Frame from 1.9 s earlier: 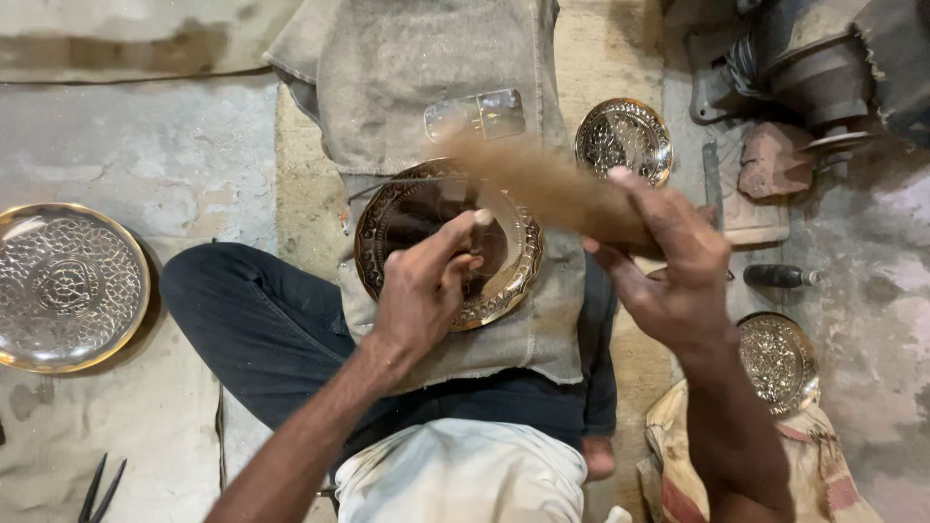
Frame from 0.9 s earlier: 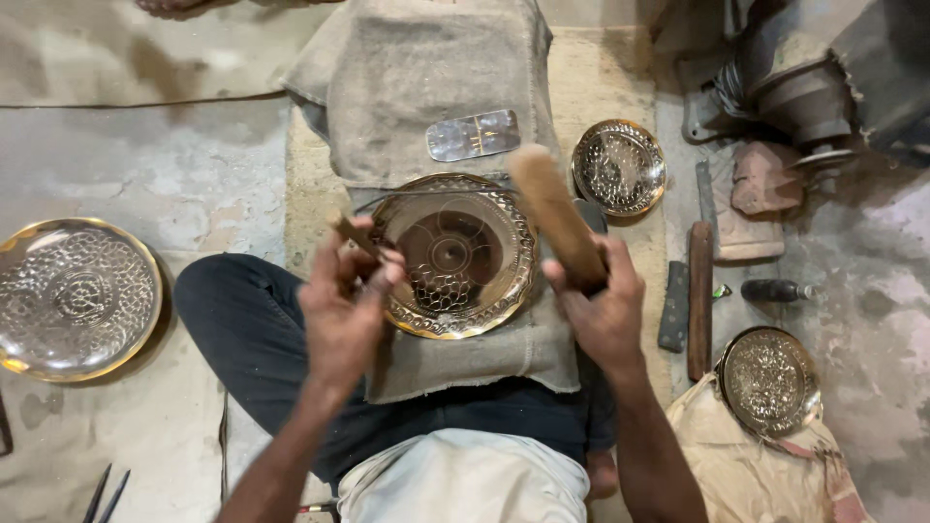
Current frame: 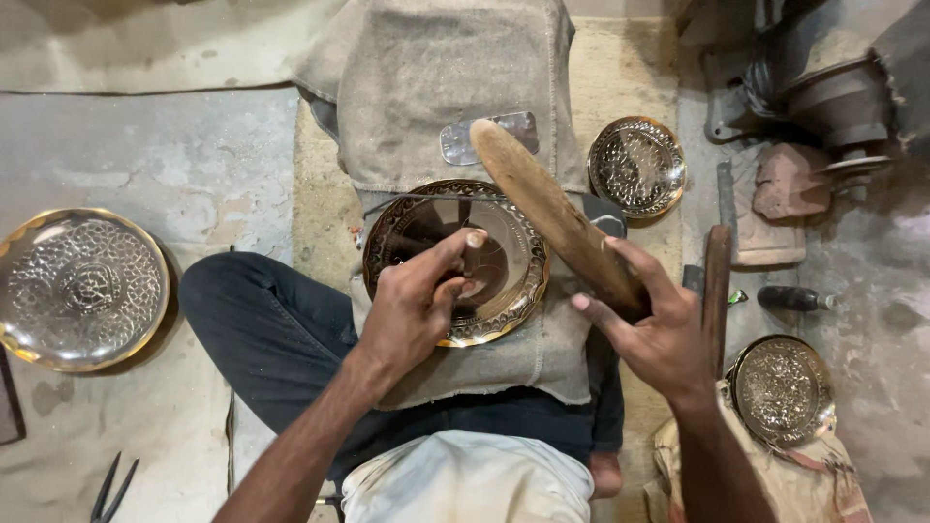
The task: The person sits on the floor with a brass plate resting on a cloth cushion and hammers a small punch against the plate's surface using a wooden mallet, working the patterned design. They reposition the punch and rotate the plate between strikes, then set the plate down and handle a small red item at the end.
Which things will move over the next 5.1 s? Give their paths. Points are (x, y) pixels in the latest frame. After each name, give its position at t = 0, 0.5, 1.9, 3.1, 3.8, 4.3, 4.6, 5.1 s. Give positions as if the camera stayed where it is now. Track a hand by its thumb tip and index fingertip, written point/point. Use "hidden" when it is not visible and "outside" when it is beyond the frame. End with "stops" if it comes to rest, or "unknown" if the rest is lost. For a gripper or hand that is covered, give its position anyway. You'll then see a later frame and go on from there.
wooden mallet stick: (559, 218) (581, 197) (497, 201) (612, 328) (668, 145) (583, 209) (545, 211) (520, 163)
small metal punch: (471, 254) (475, 250) (442, 256) (552, 295) (545, 234) (513, 257) (488, 270) (513, 251)
left hand: (457, 280)/(474, 224) (430, 272)/(480, 221) (455, 278)/(449, 228) (508, 301)/(594, 300) (509, 264)/(558, 207) (521, 273)/(526, 221) (520, 277)/(498, 249) (532, 271)/(513, 235)
right hand: (577, 306)/(610, 238) (609, 286)/(620, 219) (608, 210)/(615, 195) (637, 334)/(655, 323) (677, 248)/(685, 212) (687, 222)/(677, 194) (676, 215)/(663, 188) (673, 200)/(668, 177)

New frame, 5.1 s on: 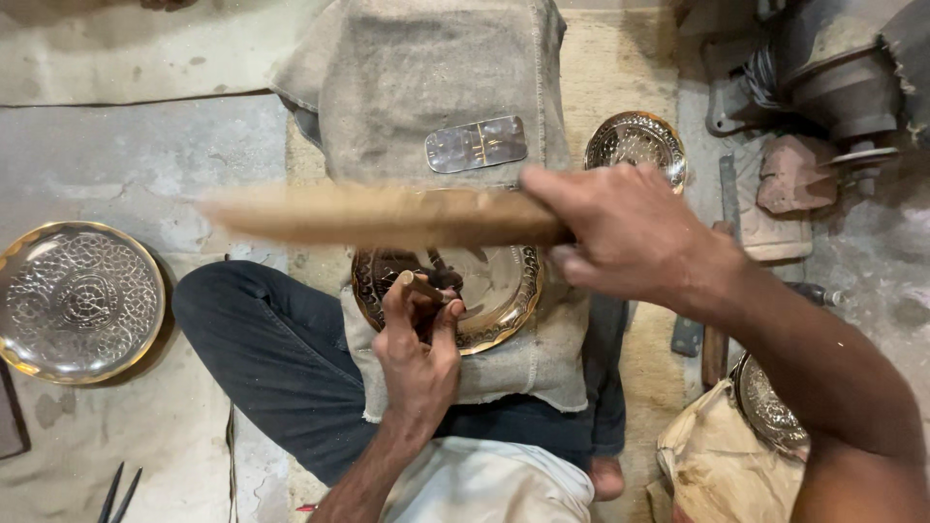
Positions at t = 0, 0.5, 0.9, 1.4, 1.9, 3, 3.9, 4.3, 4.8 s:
wooden mallet stick: (414, 216) (507, 241) (579, 285) (609, 275) (523, 225) (481, 205) (607, 230) (594, 204) (610, 257)
small metal punch: (429, 291) (454, 287) (511, 302) (527, 275) (487, 278) (489, 286) hidden hidden (544, 281)
partly engraved brass plate: (446, 272) (446, 272) (446, 272) (446, 272) (446, 272) (446, 272) (487, 267) (490, 264) (499, 277)
left hand: (451, 304)/(424, 277) (462, 304)/(467, 255) (492, 319)/(540, 276) (509, 309)/(549, 272) (497, 305)/(489, 262) (515, 309)/(499, 288) (594, 521)/(589, 448) (543, 522)/(549, 452) (537, 321)/(556, 261)
right hand: (554, 227)/(547, 208) (615, 259)/(601, 232) (632, 327)/(638, 287) (635, 316)/(653, 287) (628, 226)/(619, 193) (608, 235)/(602, 194) (599, 317)/(611, 293) (585, 285)/(605, 252) (618, 311)/(646, 277)

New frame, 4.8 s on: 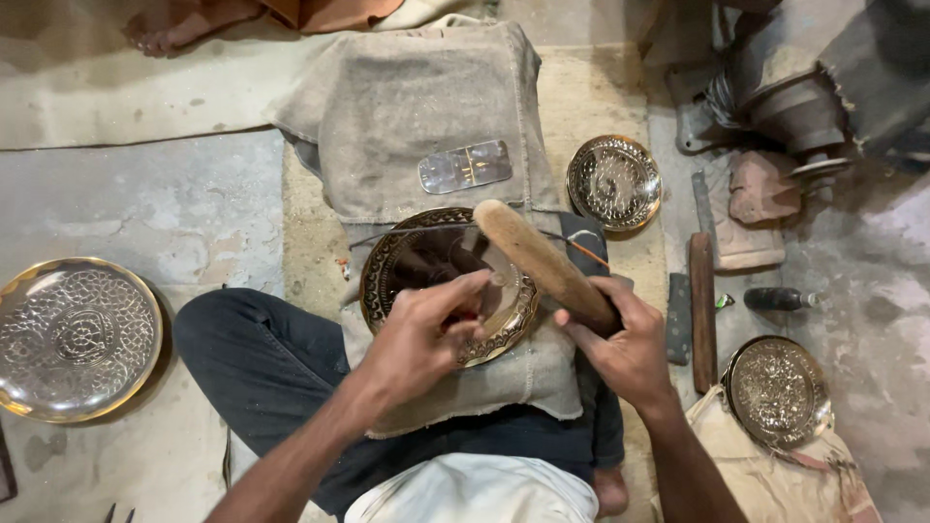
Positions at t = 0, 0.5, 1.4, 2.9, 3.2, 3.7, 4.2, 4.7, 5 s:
wooden mallet stick: (546, 267) (639, 246) (566, 244) (490, 260) (572, 256) (574, 300) (648, 338) (645, 375) (608, 374)
small metal punch: (482, 291) (500, 295) (488, 293) (465, 308) (482, 292) (506, 308) (537, 330) (550, 351) (550, 354)
left hand: (479, 328)/(491, 272) (465, 324)/(510, 271) (452, 328)/(491, 278) (474, 328)/(463, 294) (480, 318)/(496, 267) (473, 339)/(522, 284) (497, 346)/(558, 317) (509, 348)/(561, 336) (504, 347)/(561, 343)
right hand: (556, 316)/(580, 283) (599, 296)/(613, 271) (611, 288)/(597, 244) (587, 265)/(579, 231) (618, 301)/(618, 255) (613, 336)/(626, 304) (610, 362)/(633, 340) (618, 359)/(639, 360) (616, 363)/(634, 365)

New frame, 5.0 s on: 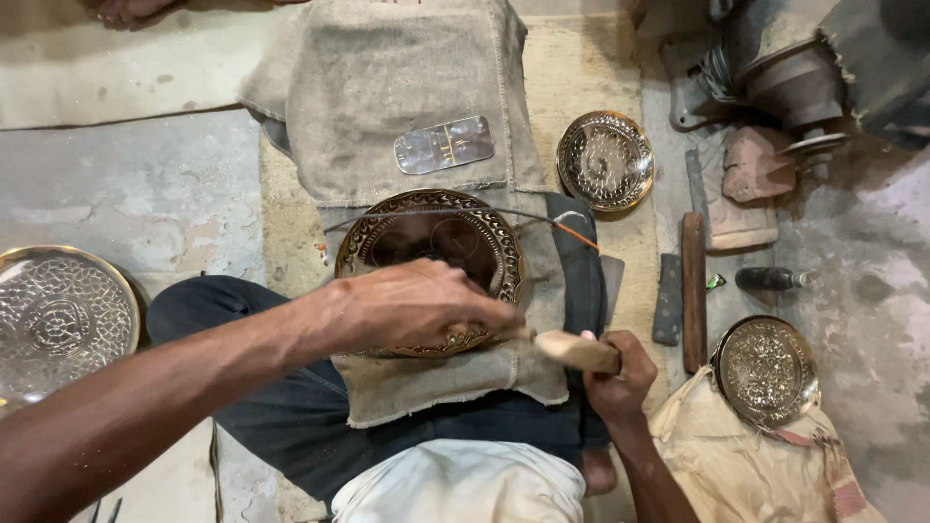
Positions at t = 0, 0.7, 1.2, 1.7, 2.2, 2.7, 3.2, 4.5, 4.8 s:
wooden mallet stick: (578, 352) (584, 308) (639, 298) (503, 240) (471, 248) (504, 249) (631, 176) (589, 53) (503, 102)
small metal punch: (509, 331) (490, 297) (494, 307) (427, 285) (408, 300) (438, 294) (303, 294) (332, 176) (311, 202)
black cord with orange ends: (462, 211) (462, 211) (462, 211) (462, 211) (462, 211) (462, 211) (466, 200) (419, 196) (399, 219)
left hand: (462, 325)/(520, 320) (453, 314)/(509, 284) (452, 330)/(510, 295) (424, 309)/(434, 264) (431, 315)/(424, 279) (445, 304)/(448, 261) (330, 317)/(285, 269) (320, 222)/(333, 147) (296, 245)/(317, 177)
right hand: (586, 340)/(604, 342) (589, 332)/(606, 318) (591, 316)/(612, 293) (597, 257)/(578, 214) (572, 238)/(553, 203) (605, 273)/(587, 248) (589, 233)/(601, 216) (533, 196)/(528, 157) (503, 214)/(518, 175)

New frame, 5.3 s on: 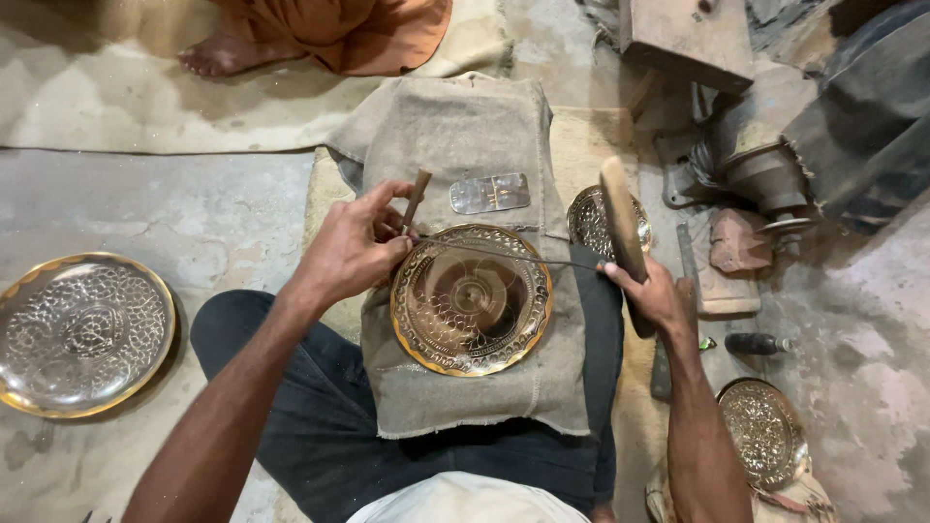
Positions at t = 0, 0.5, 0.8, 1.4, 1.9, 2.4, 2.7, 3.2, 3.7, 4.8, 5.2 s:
wooden mallet stick: (626, 244) (626, 265) (619, 256) (637, 271) (631, 289) (613, 329) (560, 364) (540, 366) (564, 262) (610, 323) (583, 348)
small metal punch: (414, 203) (393, 214) (378, 246) (383, 245) (376, 244) (478, 300) (483, 312) (496, 330) (365, 290) (534, 330) (521, 336)
black cord with orange ends: (501, 254) (497, 260) (492, 261) (503, 264) (498, 275) (490, 278) stops
left hand: (405, 239)/(414, 190) (398, 260)/(393, 204) (385, 283)/(375, 231) (388, 280)/(381, 231) (388, 277)/(380, 230) (458, 319)/(502, 292) (463, 325)/(509, 302) (464, 320)/(516, 321) (378, 318)/(356, 275) (489, 335)/(547, 316) (488, 338)/(550, 329)
right hand: (601, 261)/(612, 258) (603, 269)/(603, 282) (599, 256)/(593, 269) (605, 283)/(603, 275) (608, 292)/(608, 293) (563, 394)/(580, 367) (537, 423)/(535, 399) (519, 428)/(526, 400) (536, 333)/(565, 312) (594, 361)/(622, 341) (603, 370)/(618, 361)

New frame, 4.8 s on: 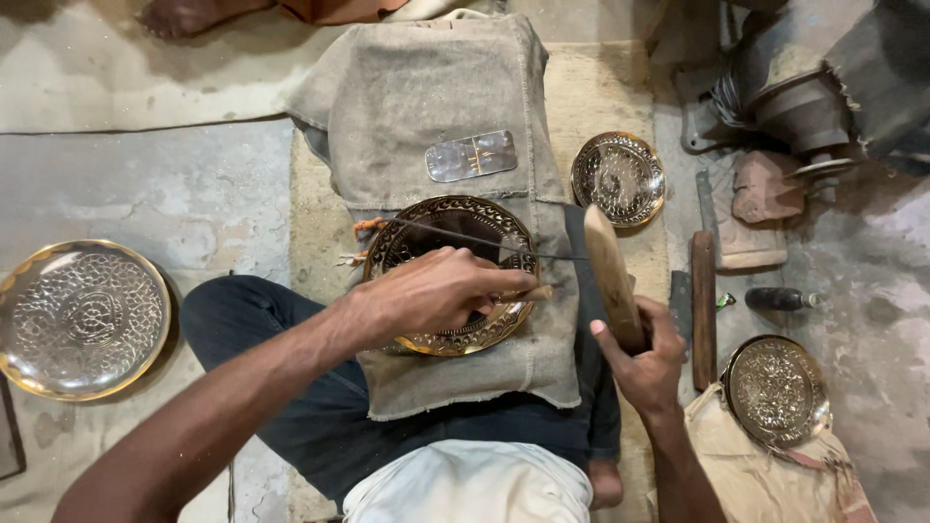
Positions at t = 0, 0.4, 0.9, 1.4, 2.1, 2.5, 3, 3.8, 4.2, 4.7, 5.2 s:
wooden mallet stick: (615, 282) (585, 310) (516, 239) (454, 267) (593, 336) (581, 266) (544, 262) (602, 380) (601, 372) (601, 365) (559, 289)
small metal punch: (523, 295) (511, 301) (454, 289) (438, 309) (542, 319) (474, 274) (485, 287) (536, 345) (538, 339) (539, 339) (493, 288)
left hand: (473, 302)/(538, 279) (474, 305)/(542, 293) (465, 302)/(459, 270) (466, 302)/(441, 286) (493, 311)/(541, 309) (471, 300)/(479, 252) (465, 306)/(500, 263) (503, 327)/(554, 336) (494, 327)/(554, 331) (503, 323)/(542, 329) (455, 306)/(517, 271)
right hand: (598, 324)/(629, 301) (607, 332)/(624, 323) (605, 255)/(596, 214) (562, 254)/(550, 217) (599, 354)/(623, 334) (596, 318)/(621, 274) (609, 317)/(615, 263) (546, 409)/(580, 382) (556, 406)/(583, 385) (563, 406)/(588, 382) (588, 349)/(604, 304)

